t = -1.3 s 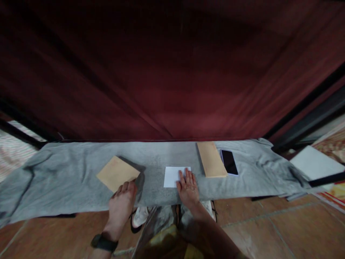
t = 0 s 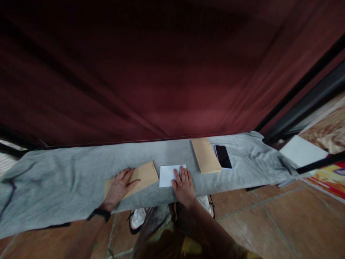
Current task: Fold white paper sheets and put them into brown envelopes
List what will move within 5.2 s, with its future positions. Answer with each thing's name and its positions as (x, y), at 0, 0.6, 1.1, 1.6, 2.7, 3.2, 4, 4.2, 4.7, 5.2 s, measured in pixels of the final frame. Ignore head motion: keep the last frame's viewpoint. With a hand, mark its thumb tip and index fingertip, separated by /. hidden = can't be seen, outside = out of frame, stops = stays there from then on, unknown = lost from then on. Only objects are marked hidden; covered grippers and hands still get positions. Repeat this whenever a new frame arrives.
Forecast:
brown envelope with red print: (132, 181) (129, 187) (126, 183) (125, 184) (125, 184) (125, 184) (126, 184) (125, 184) (125, 185) (127, 183)
left hand: (137, 181)/(135, 171) (136, 175)/(134, 173) (135, 173)/(140, 169) (170, 187)/(168, 177) (172, 178)/(170, 168) (164, 187)/(159, 174) (150, 184)/(149, 178) (149, 184)/(150, 181) (149, 185)/(150, 181) (150, 185)/(151, 183)
right hand: (174, 182)/(175, 170) (173, 181)/(175, 170) (172, 182)/(175, 171) (174, 182)/(175, 171) (177, 178)/(177, 169) (180, 180)/(181, 170) (179, 178)/(177, 169) (162, 184)/(156, 176) (154, 180)/(147, 176) (147, 180)/(147, 181)

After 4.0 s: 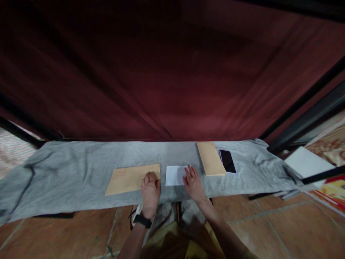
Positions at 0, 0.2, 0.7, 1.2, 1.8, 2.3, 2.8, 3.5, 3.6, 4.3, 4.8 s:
brown envelope with red print: (135, 178) (134, 178) (134, 178) (137, 177) (135, 180) (138, 182) (136, 182) (142, 183) (142, 182) stops
left hand: (157, 180)/(155, 174) (156, 180)/(156, 177) (156, 181)/(157, 178) (157, 181)/(157, 180) (158, 186)/(158, 180) (144, 192)/(148, 169) (139, 191)/(141, 169) (143, 192)/(150, 170) (142, 191)/(149, 169) (149, 194)/(153, 167) (150, 192)/(155, 167)
right hand: (184, 178)/(182, 169) (168, 182)/(163, 174) (161, 177)/(155, 173) (155, 176)/(155, 176) (153, 173)/(154, 174) (158, 176)/(155, 174) (159, 180)/(157, 178) unknown

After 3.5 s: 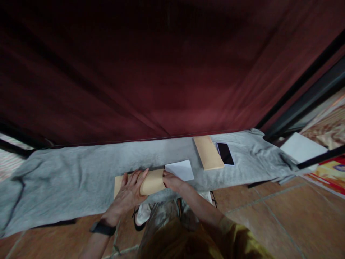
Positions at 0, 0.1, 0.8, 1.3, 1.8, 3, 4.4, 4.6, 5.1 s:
folded white paper sheet: (180, 170) (180, 170) (178, 173) (178, 173) (179, 174) (178, 173) (181, 176) (182, 178) (179, 175)
brown envelope with red print: (140, 184) (140, 183) (138, 182) (138, 183) (138, 174) (143, 181) (142, 184) (144, 183) (152, 181)
left hand: (142, 192)/(147, 171) (141, 193)/(146, 170) (148, 194)/(151, 167) (149, 192)/(153, 166) (150, 176)/(159, 164) (150, 189)/(151, 163) (150, 190)/(151, 165) (153, 190)/(153, 164) (160, 189)/(162, 163)

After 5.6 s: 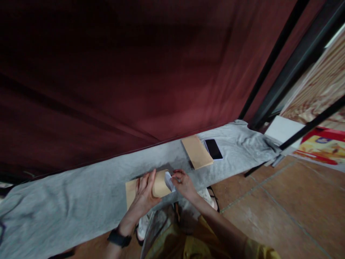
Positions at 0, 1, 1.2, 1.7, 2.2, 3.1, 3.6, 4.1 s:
brown envelope with red print: (149, 189) (152, 188) (152, 187) (152, 184) (161, 168) (164, 172) (163, 171) (164, 174)
left hand: (156, 197)/(154, 171) (160, 195)/(160, 171) (161, 194)/(161, 170) (160, 192)/(162, 170) (169, 185)/(167, 184) (162, 188)/(160, 188) (176, 172)/(174, 163) (168, 162)/(164, 155)
right hand: (173, 179)/(170, 179) (174, 181)/(172, 181) (175, 181)/(173, 180) (174, 179)/(174, 175) (174, 179)/(172, 174) (170, 188)/(164, 180) (168, 192)/(164, 182) (167, 193)/(162, 183)

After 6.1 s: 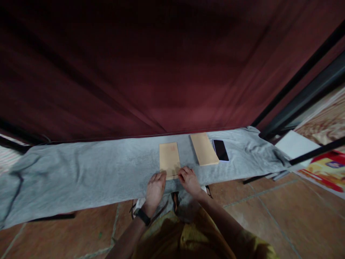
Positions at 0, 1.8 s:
left hand: (163, 180)/(167, 175) (169, 191)/(174, 179)
right hand: (179, 175)/(178, 176) (167, 186)/(166, 175)

